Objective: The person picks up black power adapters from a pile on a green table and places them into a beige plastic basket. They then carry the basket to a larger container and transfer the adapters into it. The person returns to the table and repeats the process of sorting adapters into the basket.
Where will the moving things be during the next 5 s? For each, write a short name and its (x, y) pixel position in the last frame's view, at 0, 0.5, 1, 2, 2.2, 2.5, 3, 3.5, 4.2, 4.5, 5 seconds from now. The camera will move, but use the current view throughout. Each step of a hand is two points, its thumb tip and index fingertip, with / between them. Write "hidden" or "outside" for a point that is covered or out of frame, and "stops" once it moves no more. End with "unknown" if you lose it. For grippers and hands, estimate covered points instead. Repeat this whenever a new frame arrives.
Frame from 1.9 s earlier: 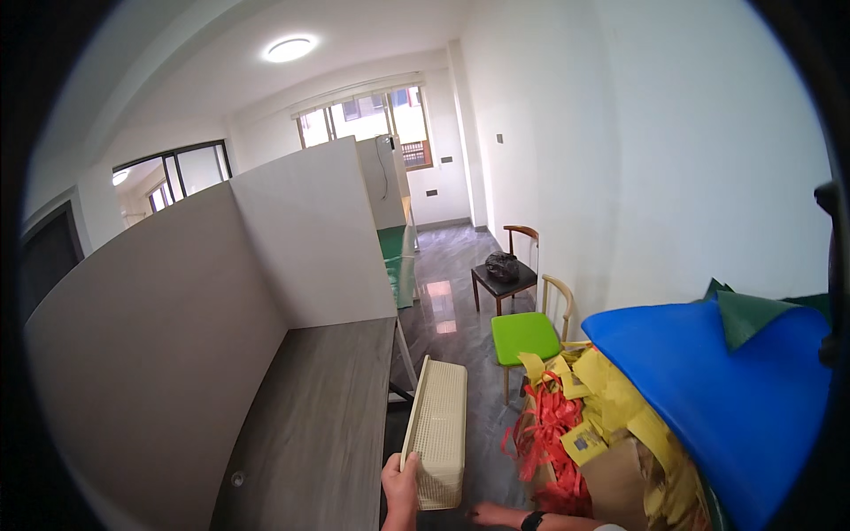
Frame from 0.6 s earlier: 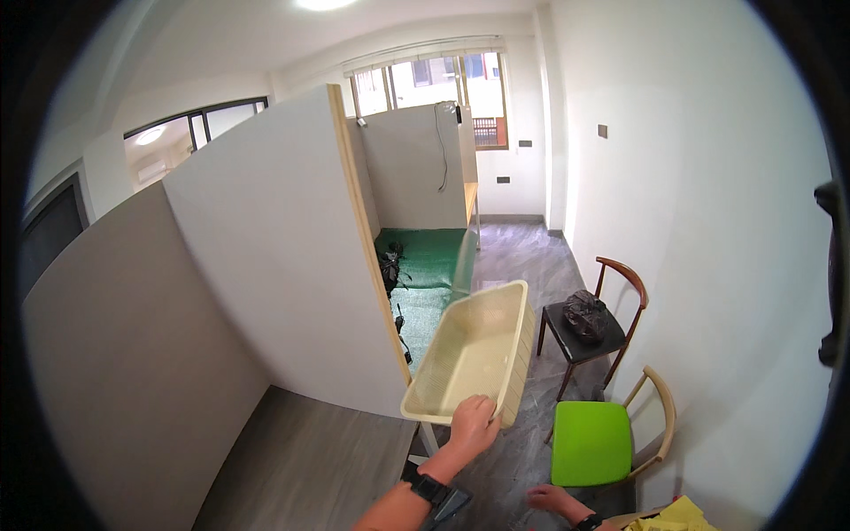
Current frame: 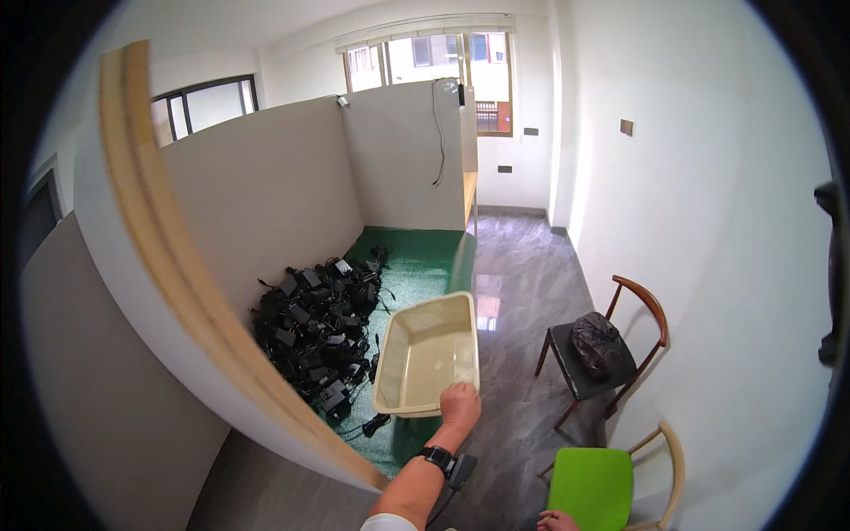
beige plastic basket: (428, 356) (398, 333) (402, 329) (402, 329) (402, 329) (402, 329) (402, 329) (402, 329) (400, 334) (405, 268) (423, 247)
left hand: (476, 397)/(471, 397) (439, 369)/(436, 365) (424, 499)/(423, 493) outside outside (412, 510)/(388, 489) (446, 341)/(426, 331) (511, 264)/(505, 245) (371, 400)/(357, 408) (392, 314)/(380, 313) (428, 275)/(422, 279)
right hand: (540, 517)/(540, 509) (541, 449)/(537, 447) (470, 489)/(456, 490) outside outside (344, 496)/(329, 492) (437, 336)/(419, 344) (487, 241)/(472, 242) (424, 306)/(414, 307) (415, 246)/(409, 246) (419, 227)/(410, 224)

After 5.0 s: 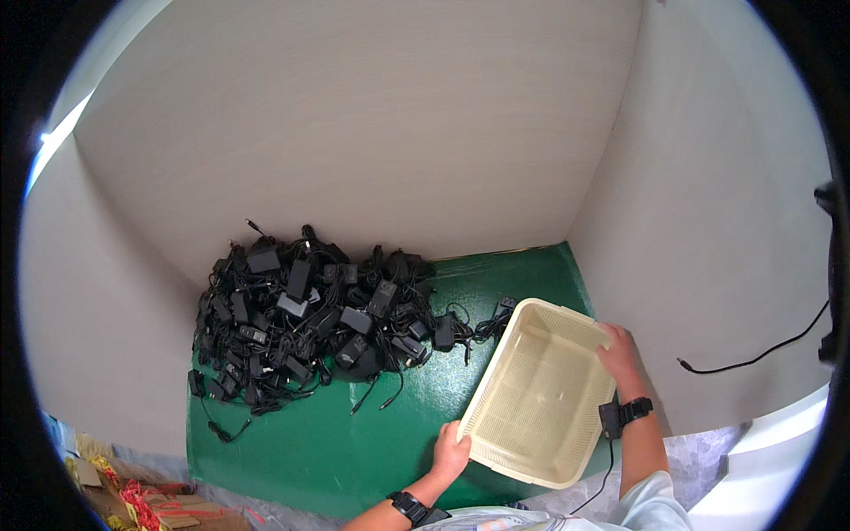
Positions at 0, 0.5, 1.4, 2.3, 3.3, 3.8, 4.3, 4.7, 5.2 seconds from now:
beige plastic basket: (542, 394) (567, 376) (567, 376) (567, 376) (567, 376) (559, 363) (532, 344) stops
black power adapter: (503, 313) (503, 313) hidden (511, 414) (566, 401) (563, 389) stops
black power adapter: (444, 332) (444, 332) (444, 332) (444, 332) (444, 332) (444, 332) (444, 332) (456, 331) (447, 395)
left hand: (467, 434)/(463, 424) (385, 430)/(377, 412) (361, 431)/(357, 411) (355, 430)/(350, 411) (360, 428)/(354, 410) (361, 429)/(356, 411) (391, 413)/(387, 391) (460, 347)/(460, 319) (438, 403)/(448, 380)
right hand: (601, 348)/(602, 326) (529, 355)/(532, 326) (476, 343)/(477, 338) (579, 318)/(579, 314) (570, 363)/(569, 353) (505, 428)/(515, 390) (483, 409)/(490, 376) (618, 386)/(621, 373) (603, 383)/(602, 375)

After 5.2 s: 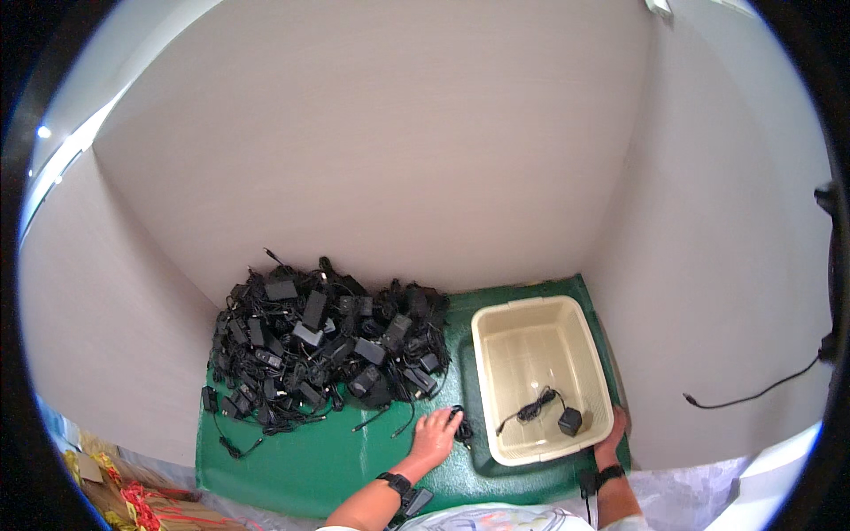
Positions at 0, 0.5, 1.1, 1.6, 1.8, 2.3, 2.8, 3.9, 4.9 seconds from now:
black power adapter: (457, 425) (500, 412) (534, 425) (511, 436) stops
black power adapter: (396, 332) (396, 332) (396, 332) (396, 332) (402, 330) (447, 369) (535, 400) (546, 433) (546, 433)
black power adapter: (429, 362) (429, 362) (429, 362) (429, 362) (429, 362) (429, 362) (429, 362) (433, 359) (403, 309)
left hand: (447, 431)/(458, 410) (495, 411)/(500, 395) (523, 429)/(529, 416) (406, 342)/(385, 318) (408, 341)/(389, 322) (436, 396)/(420, 351) (535, 413)/(521, 389) (435, 363)/(429, 345) (390, 313)/(409, 305)
right hand: (612, 413)/(612, 405) (590, 413)/(599, 400) stops

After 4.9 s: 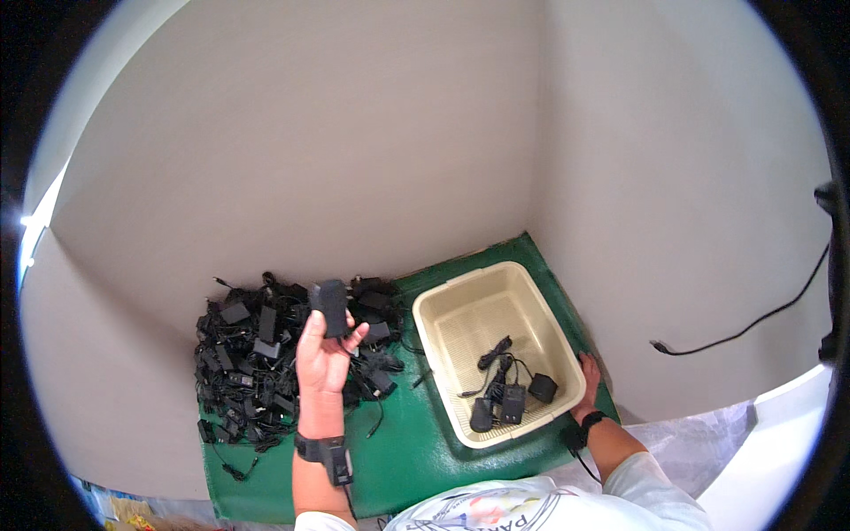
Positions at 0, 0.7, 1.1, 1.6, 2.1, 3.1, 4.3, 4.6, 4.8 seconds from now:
black power adapter: (329, 308) (482, 358) (488, 372) stops
black power adapter: hidden hidden hidden hidden hidden (387, 318) (340, 329) (360, 347) (372, 340)
left hand: (315, 315)/(334, 304) (483, 369)/(474, 346) (508, 453)/(515, 435) (570, 504)/(575, 486) (456, 377)/(479, 363) (384, 326)/(383, 310) (325, 326)/(323, 317) (324, 314)/(322, 302) (350, 315)/(350, 298)

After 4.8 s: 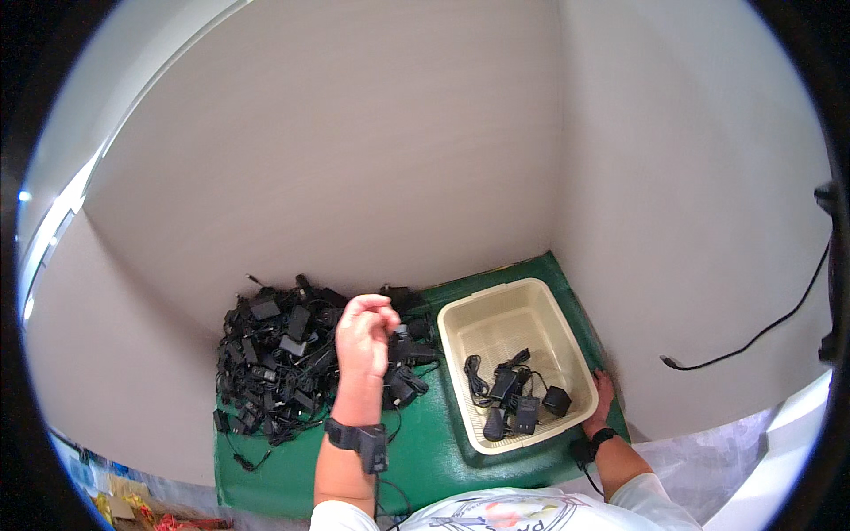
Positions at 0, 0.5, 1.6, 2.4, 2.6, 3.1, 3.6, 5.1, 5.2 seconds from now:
black power adapter: (397, 342) (506, 402) (486, 366) stops
black power adapter: (421, 353) (421, 353) (421, 353) (423, 349) (415, 339) (435, 280) (502, 335) (499, 320) (499, 320)
black power adapter: hidden hidden hidden hidden hidden hidden (398, 361) (405, 368) (421, 370)
left hand: (379, 316)/(380, 301) (506, 382)/(517, 376) (521, 414)/(524, 386) (432, 365)/(425, 353) (424, 350)/(411, 332) (448, 290)/(437, 274) (504, 344)/(495, 323) (411, 380)/(405, 355) (407, 375)/(400, 352)

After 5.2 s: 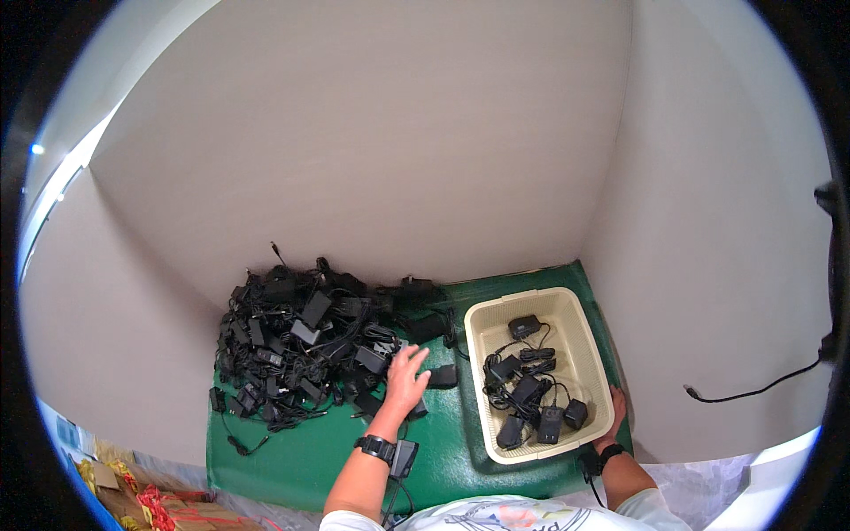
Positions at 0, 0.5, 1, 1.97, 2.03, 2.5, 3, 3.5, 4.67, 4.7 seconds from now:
black power adapter: (316, 309) (316, 309) (330, 308) (550, 363) stops
black power adapter: (371, 360) (371, 360) (371, 360) (371, 360) (371, 360) (371, 360) (379, 358) (361, 352) (521, 376) (521, 376)
left hand: (423, 373)/(419, 349) (385, 351)/(377, 335) (340, 320)/(324, 299) (547, 381)/(532, 355) (549, 385)/(538, 354) (441, 363)/(431, 341) (399, 369)/(383, 350) (353, 362)/(362, 323) (421, 377)/(406, 359) (411, 375)/(395, 357)

